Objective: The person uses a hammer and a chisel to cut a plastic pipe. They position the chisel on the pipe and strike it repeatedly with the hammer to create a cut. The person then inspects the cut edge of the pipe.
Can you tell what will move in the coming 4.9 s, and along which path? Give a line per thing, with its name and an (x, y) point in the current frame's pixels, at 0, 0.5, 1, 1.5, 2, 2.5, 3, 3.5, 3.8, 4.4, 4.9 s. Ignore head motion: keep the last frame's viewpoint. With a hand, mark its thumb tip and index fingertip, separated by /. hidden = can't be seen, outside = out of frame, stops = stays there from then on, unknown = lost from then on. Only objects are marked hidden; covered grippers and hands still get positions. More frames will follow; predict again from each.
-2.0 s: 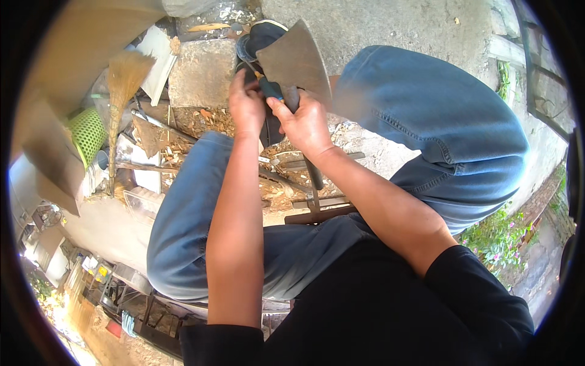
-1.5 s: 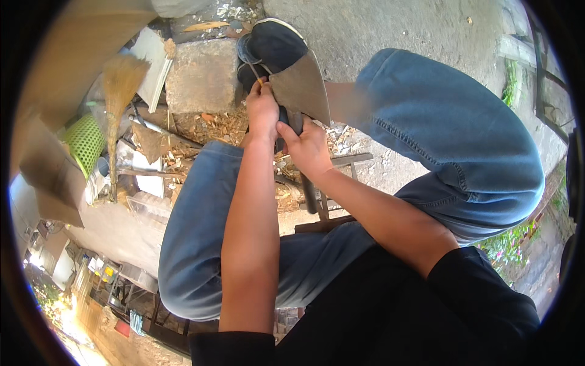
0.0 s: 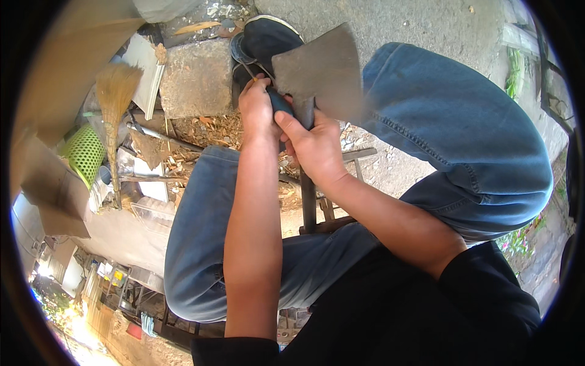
metal hatchet with dark handle: (313, 81) (320, 51) (320, 53) (326, 104) (327, 117) (315, 112) (340, 154) (329, 134) (325, 146) (326, 151) (298, 141)
teal and orange handled chisel: (275, 99) (280, 77) (281, 80) (272, 79) (274, 77) (272, 73) (280, 88) (268, 79) (271, 81) (267, 83) (262, 88)
left hand: (264, 78)/(268, 75) (264, 63)/(274, 67) (265, 63)/(271, 67) (255, 59)/(258, 61) (261, 56)/(261, 58) (259, 53)/(260, 56) (265, 62)/(267, 64) (257, 56)/(258, 58) (261, 60)/(260, 62) (256, 61)/(258, 65) (254, 60)/(251, 68)
right hand: (280, 117)/(281, 125) (286, 92)/(291, 86) (289, 94)/(294, 92) (310, 140)/(312, 140) (310, 139)/(317, 136) (303, 137)/(311, 133) (315, 159)/(321, 148) (302, 152)/(313, 141) (303, 162)/(308, 145) (304, 159)/(310, 147) (298, 158)/(301, 147)

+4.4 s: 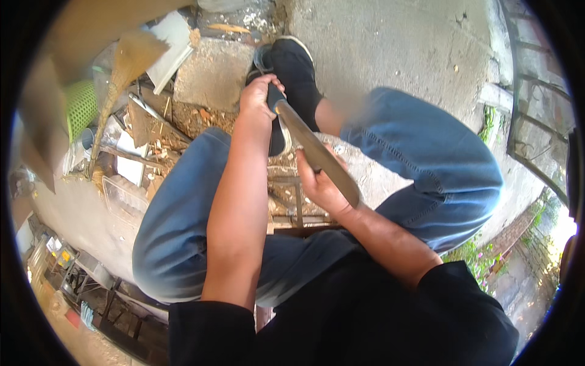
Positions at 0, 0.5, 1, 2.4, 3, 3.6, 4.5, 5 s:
metal hatchet with dark handle: (318, 154) (293, 145) (315, 117) (326, 79) (327, 86) (325, 80) (322, 88) (329, 86)
right hand: (298, 158)/(305, 149) (290, 159)/(294, 150) (288, 138)/(293, 137) (289, 95)/(290, 103) (294, 100)/(296, 112) (286, 101)/(294, 106) (285, 111)/(294, 115) (288, 105)/(300, 110)

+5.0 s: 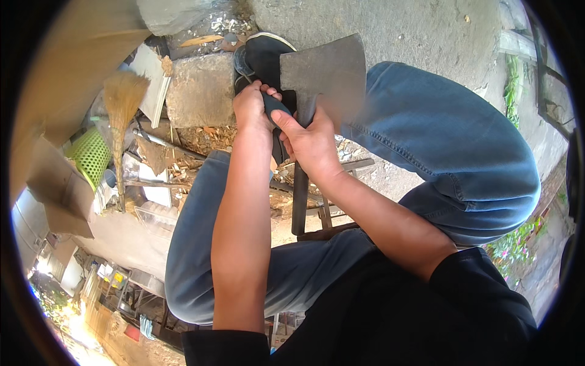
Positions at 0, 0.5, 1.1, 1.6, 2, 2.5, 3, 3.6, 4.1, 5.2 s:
metal hatchet with dark handle: (316, 78) (314, 77) (316, 82) (319, 68) (312, 63) (325, 125) (306, 131) (308, 140) (305, 70) (312, 90)
teal and orange handled chisel: (272, 104) (271, 103) (268, 108) (272, 99) (271, 96) (274, 90) (270, 92) (271, 95) (275, 97) (279, 111)
right hand: (274, 114)/(291, 114) (275, 111)/(288, 110) (273, 118)/(284, 114) (278, 100)/(293, 106) (275, 96)/(289, 106) (303, 150)/(309, 149) (300, 150)/(306, 148) (292, 159)/(296, 151) (277, 106)/(286, 113) (283, 118)/(284, 126)

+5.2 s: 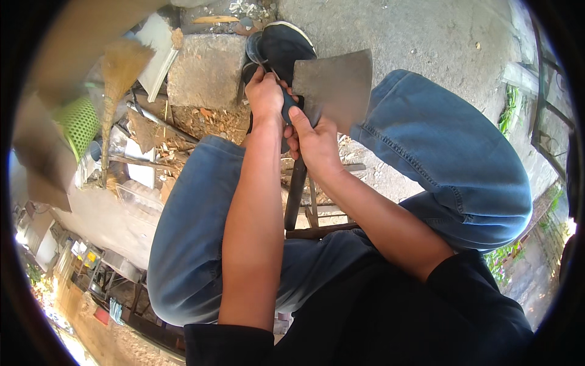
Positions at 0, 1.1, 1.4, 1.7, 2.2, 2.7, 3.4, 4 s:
metal hatchet with dark handle: (324, 87) (328, 61) (318, 85) (428, 51) (533, 51) hidden hidden hidden
teal and orange handled chisel: (286, 103) (283, 90) (277, 106) (345, 51) (476, 23) hidden hidden hidden
grey plastic pipe elbow: (254, 48) (254, 48) (254, 48) (260, 52) (261, 49) (201, 283) outside outside
left hand: (271, 72)/(276, 69) (269, 70)/(268, 66) (257, 71)/(268, 67) (251, 59)/(261, 63) (256, 58)/(263, 59) (140, 302)/(156, 286) outside unknown
right hand: (291, 110)/(291, 119) (293, 89)/(292, 97) (281, 114)/(281, 119) (374, 85)/(365, 105) (509, 56)/(486, 57) unknown

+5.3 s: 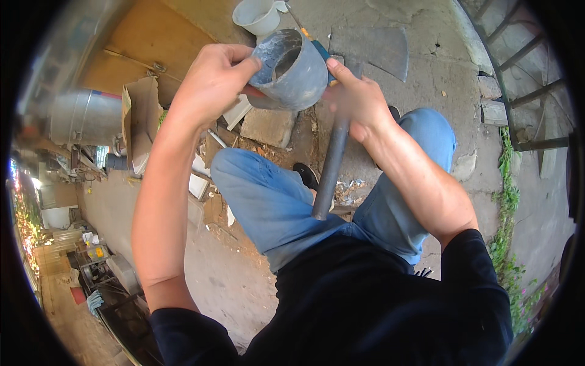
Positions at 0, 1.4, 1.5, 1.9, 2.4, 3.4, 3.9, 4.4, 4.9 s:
metal hatchet with dark handle: (362, 55) (368, 52) (371, 52) (372, 50) (372, 50) (367, 50) (353, 48) stops
teal and orange handled chisel: (317, 48) (320, 47) (324, 45) (324, 43) (326, 43) (320, 49) (321, 63) (320, 67) (318, 67)
grey plastic pipe elbow: (289, 70) (289, 72) (291, 65) (290, 63) (290, 60) (275, 68) (290, 76) (287, 83) (283, 85)
left hand: (262, 60)/(266, 69) (273, 53)/(266, 54) (266, 45)/(266, 49) (257, 50)/(264, 45) (259, 41)/(256, 42) (300, 101)/(223, 34) (304, 123)/(281, 61) (299, 129)/(279, 92) (301, 131)/(267, 96)
right hand: (328, 62)/(332, 81) (334, 61)/(337, 78) (336, 58)/(336, 76) (339, 58)/(336, 73) (339, 57)/(336, 75) (336, 62)/(325, 73) (325, 70)/(315, 83) (319, 71)/(320, 88) (318, 72)/(317, 88)

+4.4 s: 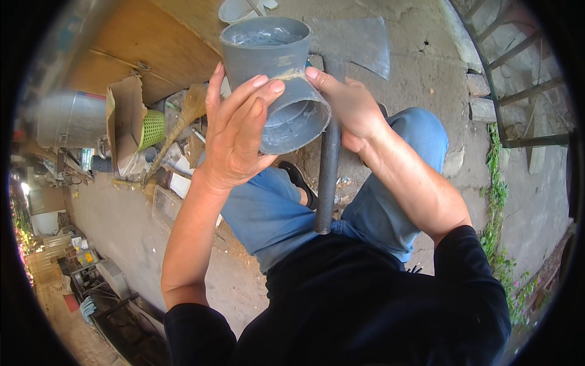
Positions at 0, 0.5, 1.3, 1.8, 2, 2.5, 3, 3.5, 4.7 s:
metal hatchet with dark handle: (342, 46) (340, 47) (341, 49) (334, 55) (332, 58) (336, 64) (335, 65) (335, 67) (341, 66)
teal and orange handled chisel: (308, 64) (306, 64) hidden hidden hidden (304, 90) (299, 85) (299, 82) (296, 73)
grey plastic pipe elbow: (274, 81) (270, 83) (275, 81) (275, 86) (269, 79) (253, 80) (247, 85) (248, 90) (279, 111)
left hand: (286, 129)/(267, 91) (289, 130)/(254, 95) (287, 128)/(269, 88) (293, 123)/(231, 45) (291, 114)/(212, 40) (279, 98)/(202, 41) (272, 98)/(201, 52) (274, 103)/(204, 53) (296, 136)/(254, 54)
right hand: (307, 68)/(308, 86) (306, 70)/(304, 87) (308, 70)/(304, 88) (307, 77)/(299, 95) (304, 81)/(298, 97) (309, 82)/(305, 96) (313, 83)/(309, 95) stops

